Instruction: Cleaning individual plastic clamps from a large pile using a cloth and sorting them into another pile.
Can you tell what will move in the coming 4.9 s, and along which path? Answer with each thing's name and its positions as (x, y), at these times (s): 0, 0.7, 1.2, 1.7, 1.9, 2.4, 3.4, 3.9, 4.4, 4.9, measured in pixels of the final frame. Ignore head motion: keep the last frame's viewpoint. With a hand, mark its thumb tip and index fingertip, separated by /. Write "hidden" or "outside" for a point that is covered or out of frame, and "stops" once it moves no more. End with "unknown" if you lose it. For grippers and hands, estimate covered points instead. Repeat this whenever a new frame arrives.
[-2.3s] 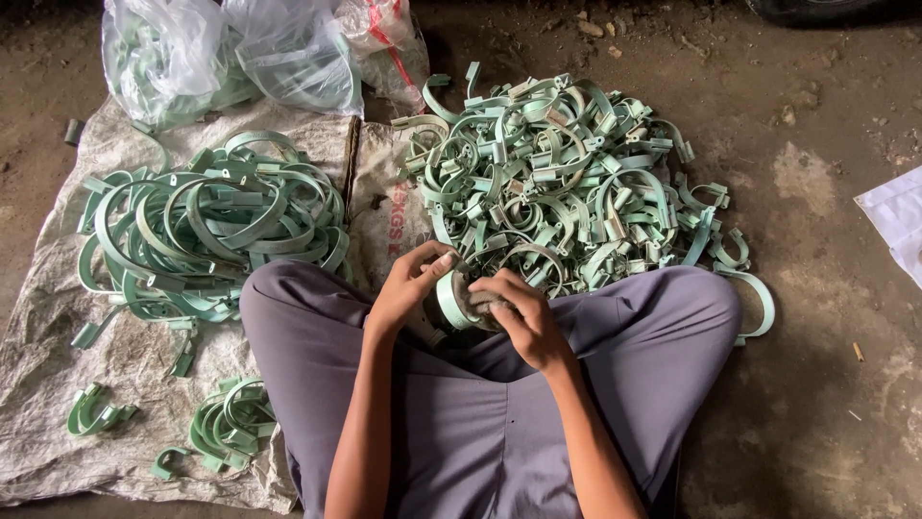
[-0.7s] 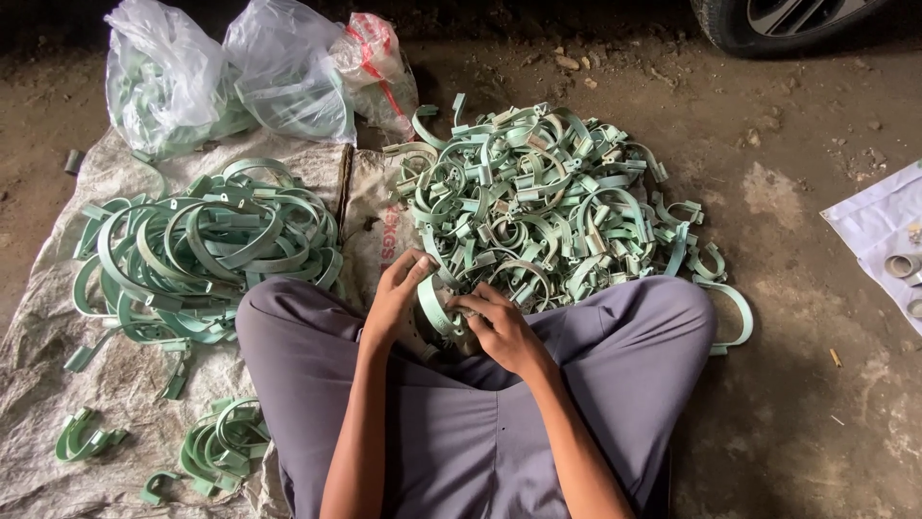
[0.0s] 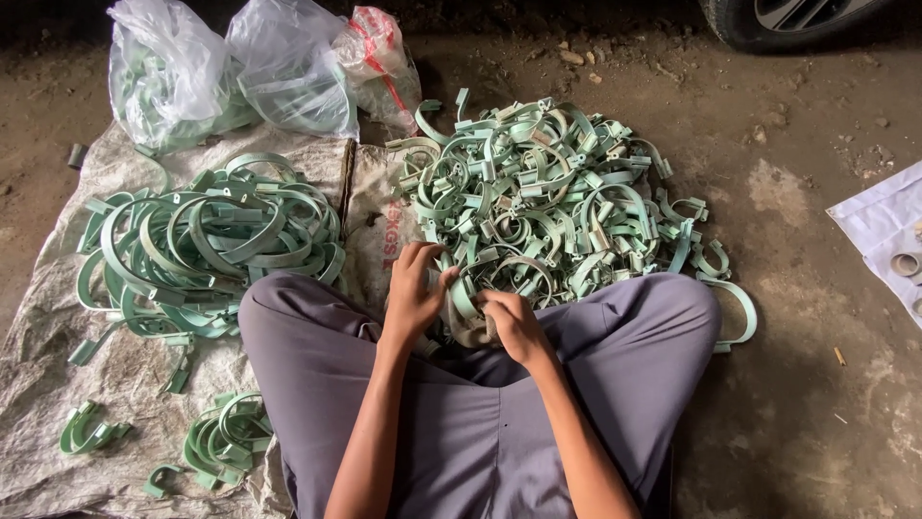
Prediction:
small green plastic clamp: (460, 296) (462, 281) (431, 278) (444, 282) (458, 264) (468, 269) (462, 276) (471, 289) (472, 288) (467, 278)
brown cloth rag: (473, 323) (498, 305) (498, 274) (488, 288) (494, 283) (481, 295) (471, 311) (477, 314) (474, 311) (468, 308)
left hand: (458, 268)/(447, 252) (439, 258)/(437, 235) (410, 254)/(431, 246) (439, 259)/(460, 269) (454, 262)/(474, 277) (443, 252)/(461, 251) (449, 260)/(462, 267) (449, 261)/(459, 271) (450, 259)/(462, 267) (444, 255)/(455, 262)
right hand: (485, 309)/(477, 316) (539, 273)/(535, 264) (522, 274)/(543, 243) (495, 296)/(489, 259) (499, 285)/(505, 249) (491, 289)/(496, 251) (485, 294)/(479, 270) (482, 303)/(480, 280) (489, 285)/(491, 292) (483, 294)/(485, 277)

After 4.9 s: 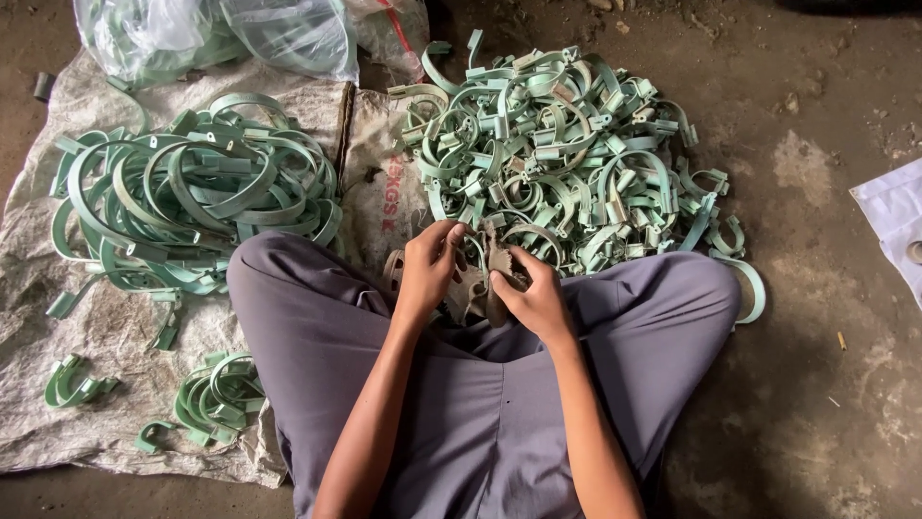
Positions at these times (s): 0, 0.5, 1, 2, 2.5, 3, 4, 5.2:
small green plastic clamp: (477, 251) (481, 254) (463, 259) (486, 251) (497, 259) (505, 264) (501, 269) (481, 266)
brown cloth rag: (477, 284) (482, 283) (513, 258) (539, 249) (524, 268) (524, 264) (531, 260) (521, 270)
left hand: (454, 224)/(465, 232) (464, 227)/(473, 234) (445, 219)/(470, 230) (477, 204)/(481, 223) (478, 232)/(485, 251) (484, 232)/(481, 261) (478, 240)/(478, 256) (452, 224)/(475, 254)
right hand: (494, 270)/(497, 251) (499, 274)/(501, 248) (530, 247)/(540, 228) (547, 238)/(561, 222) (527, 246)/(547, 230) (521, 260)/(538, 231) (526, 248)/(538, 246) (550, 232)/(541, 238)

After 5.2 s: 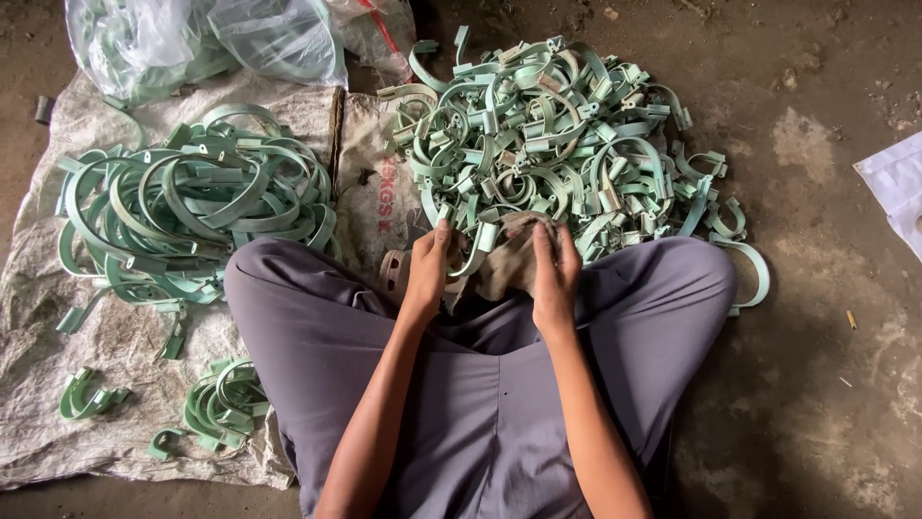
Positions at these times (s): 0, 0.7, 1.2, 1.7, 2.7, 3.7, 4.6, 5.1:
small green plastic clamp: (470, 261) (474, 260) (479, 280) (478, 307) (483, 295) (490, 236) (474, 227) (483, 224)
brown cloth rag: (507, 262) (493, 257) (533, 255) (525, 247) (519, 255) (518, 271) (485, 273) (485, 269)
left hand: (439, 221)/(464, 250) (453, 229)/(462, 260) (468, 229)/(473, 271) (485, 239)/(470, 294) (475, 236)/(484, 275) (474, 232)/(474, 233) (458, 229)/(475, 205) (468, 234)/(482, 206)
right hand: (534, 223)/(526, 230) (494, 246)/(484, 232) (543, 228)/(536, 227) (537, 238)/(540, 228) (536, 257)/(527, 232) (566, 239)/(569, 216) (495, 257)/(491, 236) (498, 260)/(487, 236)

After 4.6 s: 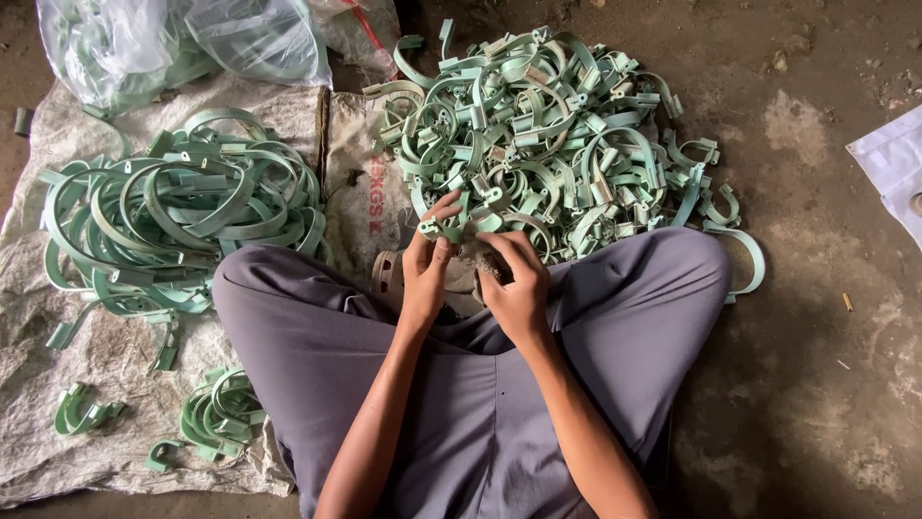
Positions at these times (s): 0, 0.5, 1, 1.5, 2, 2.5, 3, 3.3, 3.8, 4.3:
small green plastic clamp: (461, 228) (471, 225) (467, 238) (259, 258) (92, 401) (100, 406) (83, 394) (96, 396) (209, 390) hidden
brown cloth rag: (475, 274) (475, 270) (498, 260) (472, 283) (467, 287) (463, 283) (464, 283) (461, 285) (463, 279) (477, 268)
left hand: (445, 232)/(461, 205) (456, 235)/(469, 206) (479, 247)/(476, 219) (182, 258)/(181, 234) (77, 359)/(96, 314) (59, 401)/(44, 388) (119, 409)/(5, 413) (109, 415)/(24, 411) (211, 393)/(199, 375) (373, 193)/(375, 168)
right hand: (485, 257)/(479, 237) (488, 260)/(476, 236) (518, 255)/(518, 227) (511, 253)/(512, 229) (496, 246)/(498, 229) (488, 246)/(489, 230) (486, 246)/(486, 231) (482, 250)/(481, 234) (485, 245)/(488, 226) (520, 230)/(518, 212)

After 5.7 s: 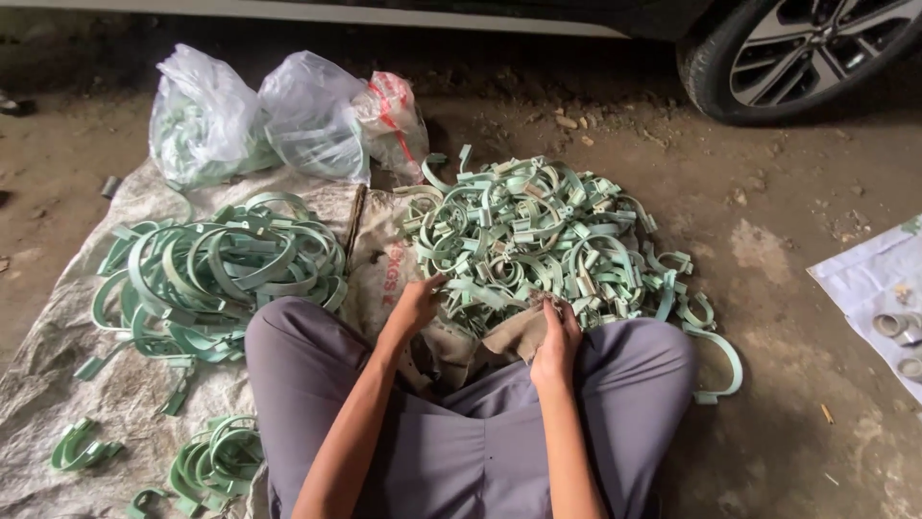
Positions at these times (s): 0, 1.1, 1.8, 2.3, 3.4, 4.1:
brown cloth rag: (511, 333) (496, 338) (480, 326) (490, 320) (482, 326) (462, 323)
large green plastic clamp: (448, 298) (426, 260) (472, 295) (486, 306) (462, 284) (445, 281)
left hand: (445, 293)/(450, 279) (416, 287)/(413, 276) (442, 313)/(444, 304) (457, 321)/(460, 316) (441, 304)/(441, 283) (422, 294)/(426, 274)
right hand: (547, 298)/(550, 296) (550, 291)/(549, 271) (484, 263)/(499, 239) (523, 240)/(520, 246) (523, 244)/(510, 245) (482, 256)/(513, 216)

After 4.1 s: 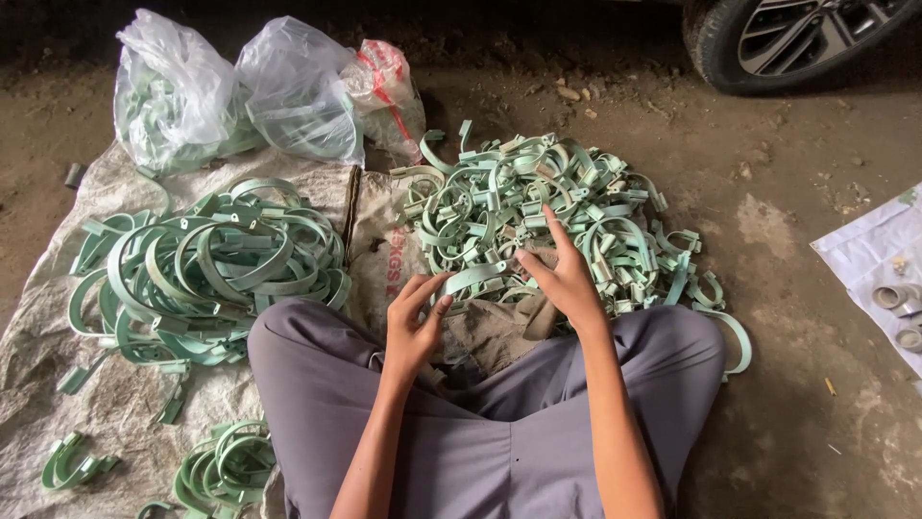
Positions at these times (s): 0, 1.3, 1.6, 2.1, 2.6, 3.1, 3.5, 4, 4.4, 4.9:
brown cloth rag: (494, 323) (516, 322) (523, 320) (506, 307) (485, 314) (479, 319) (472, 326) (476, 325) (478, 327) (483, 320)
large green plastic clamp: (473, 277) (473, 266) (475, 267) (479, 282) (457, 276) (457, 278) (458, 284) (453, 278) (459, 282) (466, 279)
left hand: (452, 294)/(456, 271) (455, 284)/(454, 262) (452, 284)/(453, 266) (451, 286)/(463, 272) (433, 280)/(445, 272) (429, 279)/(443, 275) (431, 283)/(442, 277) (419, 274)/(433, 269) (428, 275)/(439, 270) (434, 273)/(445, 269)
right hand: (516, 250)/(545, 203) (596, 258)/(598, 272) (562, 254)/(578, 228) (515, 270)/(523, 253) (500, 290)/(481, 275) (485, 295)/(482, 283) (476, 299)/(491, 305) (485, 300)/(479, 291) (480, 294)/(492, 306) (490, 293)/(494, 297)

